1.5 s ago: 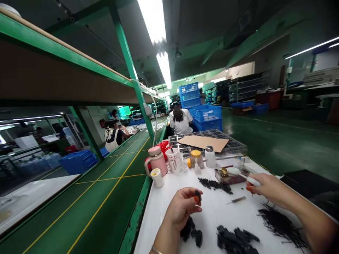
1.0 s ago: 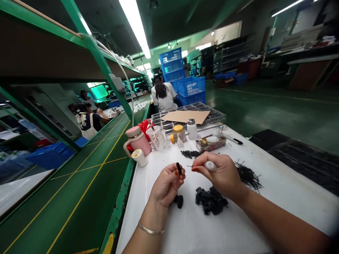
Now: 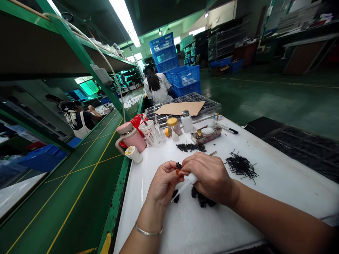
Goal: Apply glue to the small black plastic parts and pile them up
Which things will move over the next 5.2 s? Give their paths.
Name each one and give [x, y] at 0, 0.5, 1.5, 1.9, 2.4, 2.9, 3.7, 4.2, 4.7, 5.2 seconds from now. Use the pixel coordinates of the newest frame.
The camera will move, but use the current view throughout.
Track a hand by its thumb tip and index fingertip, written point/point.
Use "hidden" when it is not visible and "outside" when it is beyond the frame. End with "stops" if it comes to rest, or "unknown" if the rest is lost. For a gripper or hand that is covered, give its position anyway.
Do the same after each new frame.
white glue bottle: [190, 180] [194, 161] [200, 142] [205, 141] [197, 148] [198, 148] [198, 149] [198, 149] [205, 135] [191, 160]
left hand: [183, 171]/[179, 168] [183, 169]/[179, 168] [176, 165]/[173, 162] [176, 167]/[173, 164] [176, 169]/[177, 166] [177, 169]/[177, 166] [176, 170]/[177, 166] [177, 169]/[177, 166] [178, 169]/[177, 164] [178, 167]/[173, 161]
right hand: [188, 169]/[185, 174] [181, 166]/[187, 168] [195, 142]/[196, 137] [197, 146]/[198, 141] [189, 152]/[190, 150] [191, 151]/[191, 150] [191, 153]/[192, 150] [190, 153]/[191, 150] [201, 137]/[203, 133] [178, 165]/[180, 165]

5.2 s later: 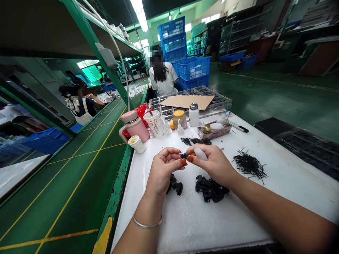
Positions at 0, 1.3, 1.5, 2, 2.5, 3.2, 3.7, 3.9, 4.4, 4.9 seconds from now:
white glue bottle: [200, 154] [234, 129] [232, 131] [226, 135] [212, 154] [204, 158] [204, 159] stops
small black plastic part: [184, 156] [212, 130] [211, 135] [206, 139] [193, 158] [188, 165] stops
left hand: [186, 159]/[181, 153] [179, 143]/[179, 141] [192, 146]/[196, 146] [195, 144]/[196, 145] [181, 154]/[182, 151] [182, 157]/[180, 159] [183, 158]/[183, 157] [183, 156]/[183, 159] [183, 156]/[186, 161] [182, 157]/[185, 162]
right hand: [186, 157]/[188, 158] [215, 127]/[218, 135] [213, 130]/[216, 138] [210, 132]/[211, 139] [194, 156]/[201, 163] [188, 165]/[194, 169] [187, 165]/[194, 170] [188, 166]/[195, 171] [189, 164]/[198, 171] [188, 164]/[197, 171]

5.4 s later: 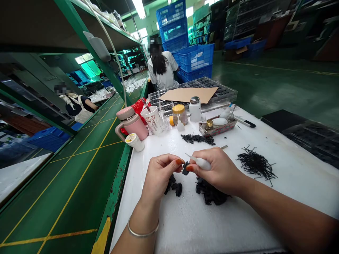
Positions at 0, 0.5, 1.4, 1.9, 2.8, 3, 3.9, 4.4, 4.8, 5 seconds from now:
white glue bottle: [202, 164] [201, 164] [199, 163] [202, 169] [198, 166] [199, 159] [231, 133] [237, 147] [242, 148] [249, 144]
small black plastic part: [185, 168] [185, 168] [185, 168] [185, 174] [185, 172] [183, 168] [189, 187] stops
left hand: [181, 159]/[184, 165] [183, 159]/[183, 165] [183, 160]/[184, 166] [184, 167]/[184, 167] [187, 165]/[180, 168] [183, 159]/[181, 164] [167, 159]/[166, 158] [162, 158]/[162, 160] [159, 157]/[164, 158] [158, 154]/[162, 156]
right hand: [186, 168]/[196, 174] [186, 168]/[191, 173] [185, 167]/[193, 174] [186, 174]/[196, 178] [189, 171]/[199, 178] [186, 166]/[192, 173] [218, 138]/[228, 143] [239, 156]/[238, 155] [238, 152]/[239, 145] [242, 149]/[244, 142]

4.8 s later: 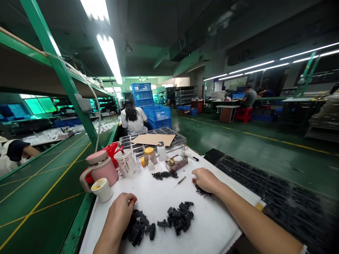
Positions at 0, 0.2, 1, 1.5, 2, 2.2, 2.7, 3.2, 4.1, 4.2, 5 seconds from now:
white glue bottle: [194, 176] [197, 173] [200, 175] [198, 176] [202, 171] [203, 172] [182, 168] [175, 185] [169, 192] [170, 189] [172, 174]
small black plastic part: hidden hidden [133, 188] [139, 193] [146, 191] [151, 193] [150, 191] [154, 190] [159, 190] stops
thin black pin: hidden hidden hidden hidden hidden hidden [170, 174] [161, 189] hidden hidden hidden
left hand: [132, 200]/[136, 201] [131, 197]/[135, 198] [133, 187]/[136, 184] [142, 192]/[145, 187] [149, 193]/[151, 188] [151, 192]/[152, 186] [150, 191]/[154, 190] [156, 192]/[156, 191] [162, 193]/[159, 193] [161, 193]/[159, 193] [159, 192]/[158, 191]
right hand: [193, 180]/[193, 175] [194, 177]/[194, 172] [200, 179]/[198, 181] [200, 178]/[197, 180] [202, 174]/[199, 176] [201, 174]/[196, 174] [173, 174]/[173, 175] [165, 189]/[167, 191] [164, 194]/[167, 196] [163, 194]/[167, 196] [168, 174]/[165, 169]

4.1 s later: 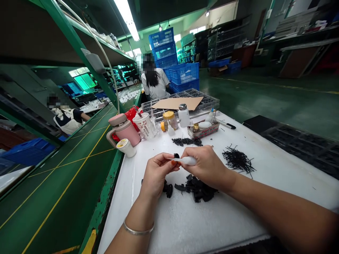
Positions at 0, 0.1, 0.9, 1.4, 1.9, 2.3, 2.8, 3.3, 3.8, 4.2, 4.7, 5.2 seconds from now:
white glue bottle: [188, 161] [190, 158] [194, 140] [196, 140] [195, 141] [195, 141] [201, 131] [185, 153] [190, 150] [189, 152] [199, 142] [212, 128]
small black plastic part: [176, 157] [176, 157] [175, 155] [174, 157] [174, 158] [174, 158] [175, 157] [178, 163] [180, 157] [177, 157] [185, 151] [196, 133]
left hand: [179, 160]/[176, 159] [178, 160]/[176, 160] [175, 159]/[174, 158] [175, 160]/[174, 160] [175, 160]/[175, 161] [175, 160]/[174, 161] [175, 160]/[174, 159] [176, 164]/[177, 163] [175, 158]/[175, 153] [180, 162]/[178, 162] [170, 156]/[170, 153] [171, 143]/[173, 143]
right hand: [182, 161]/[185, 164] [181, 161]/[186, 164] [188, 140]/[185, 134] [188, 142]/[190, 142] [187, 144]/[189, 143] [187, 144]/[189, 144] [196, 131]/[198, 128] [178, 162]/[180, 163] [179, 157]/[182, 155] [176, 159]/[180, 159] [184, 147]/[191, 152] [195, 130]/[201, 138]

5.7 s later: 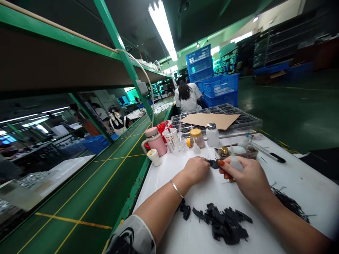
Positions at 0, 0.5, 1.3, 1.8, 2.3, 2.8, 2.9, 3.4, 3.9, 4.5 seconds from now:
white glue bottle: [236, 163] [232, 167] [223, 179] [220, 184] [218, 184] stops
small black plastic part: [215, 164] [213, 166] [204, 183] [202, 188] [201, 188] [200, 192] stops
left hand: [207, 168]/[208, 172] [203, 167]/[205, 166] [196, 176]/[193, 172] [195, 181]/[193, 177] [196, 182]/[194, 177] [194, 186]/[190, 182] [194, 187]/[190, 183] [196, 189]/[192, 184] [190, 186]/[186, 179] [187, 179]/[185, 174]
right hand: [218, 160]/[222, 170] [216, 163]/[219, 173] [203, 183]/[210, 189] [200, 186]/[207, 193] [199, 188]/[207, 194] [198, 192]/[206, 198] [197, 193]/[205, 199] [198, 193]/[207, 201] [199, 190]/[206, 200] [199, 189]/[206, 198]

